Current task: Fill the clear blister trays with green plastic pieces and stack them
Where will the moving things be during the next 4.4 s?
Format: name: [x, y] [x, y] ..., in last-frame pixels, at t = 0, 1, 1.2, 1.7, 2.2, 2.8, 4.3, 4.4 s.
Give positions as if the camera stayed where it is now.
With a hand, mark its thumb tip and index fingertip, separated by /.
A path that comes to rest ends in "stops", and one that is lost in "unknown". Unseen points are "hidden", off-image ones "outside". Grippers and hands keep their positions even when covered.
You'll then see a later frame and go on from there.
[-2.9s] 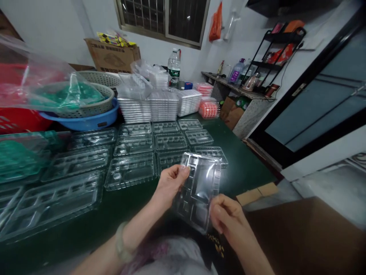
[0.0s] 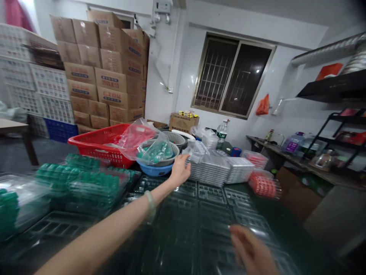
small stack of clear trays: [194, 153] [195, 150] [195, 150] [195, 149] [203, 150] [195, 150] stops
left hand: [189, 164]/[192, 156] [195, 150]/[196, 150] [188, 149]/[195, 149] [187, 148]/[194, 146] [205, 151]/[211, 148] [214, 175]/[225, 166] stops
right hand: [229, 220]/[227, 214] [221, 164]/[219, 160] [233, 165]/[232, 166] [226, 170]/[226, 171] [224, 169]/[226, 173] [226, 171]/[229, 174] [228, 165]/[232, 172] [229, 166]/[233, 172]

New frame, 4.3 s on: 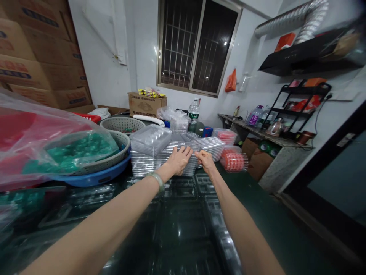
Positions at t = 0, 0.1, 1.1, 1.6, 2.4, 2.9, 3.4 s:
nested bunch of clear trays: [192, 147] [192, 146] [197, 159] [208, 152] [129, 246] outside outside
left hand: [183, 167]/[194, 151] [183, 167]/[194, 151] [186, 173]/[196, 151] [186, 163]/[191, 142] [86, 242]/[147, 216] outside outside
right hand: [196, 152]/[201, 158] [196, 152]/[201, 159] [206, 157]/[212, 164] [221, 147]/[226, 155] [168, 218]/[168, 218] unknown

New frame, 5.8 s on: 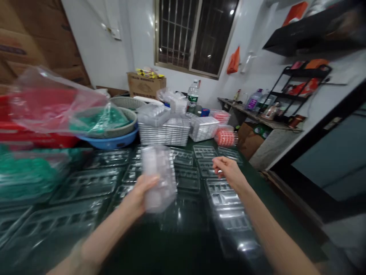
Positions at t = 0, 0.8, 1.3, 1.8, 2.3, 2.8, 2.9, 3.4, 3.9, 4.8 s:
nested bunch of clear trays: hidden [183, 197] [174, 191] [179, 196] [198, 201] [199, 206] [192, 196] [185, 190] [187, 195] [214, 227]
clear blister tray: hidden hidden [258, 167] [238, 165] [241, 169] stops
clear blister tray: hidden hidden hidden hidden hidden hidden [228, 211] [269, 195] [256, 190] [256, 190]
right hand: [214, 162]/[213, 163] [192, 225]/[191, 233] [262, 174]/[263, 178] [243, 167]/[239, 168] [202, 224]/[207, 224] [216, 231]/[220, 243] [240, 226]/[244, 236] [274, 205]/[276, 209] [255, 199]/[256, 208] [232, 261]/[236, 272]

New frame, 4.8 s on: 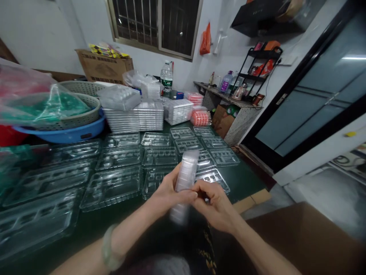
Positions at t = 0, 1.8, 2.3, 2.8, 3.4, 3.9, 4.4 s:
nested bunch of clear trays: [185, 183] [164, 96] [166, 103] stops
left hand: [192, 192]/[191, 172] [168, 103]/[158, 88] [169, 106]/[164, 95] [126, 157]/[131, 148] [119, 156]/[123, 148] [126, 164]/[128, 158] [65, 212]/[70, 191]

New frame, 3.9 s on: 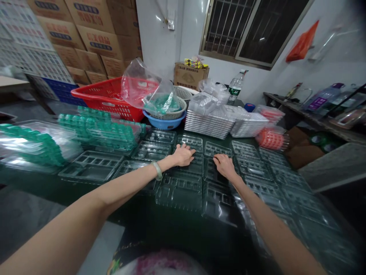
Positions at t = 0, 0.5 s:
left hand: [194, 158]/[195, 153] [162, 177]/[166, 163]
right hand: [215, 159]/[214, 157] [207, 156]/[208, 150]

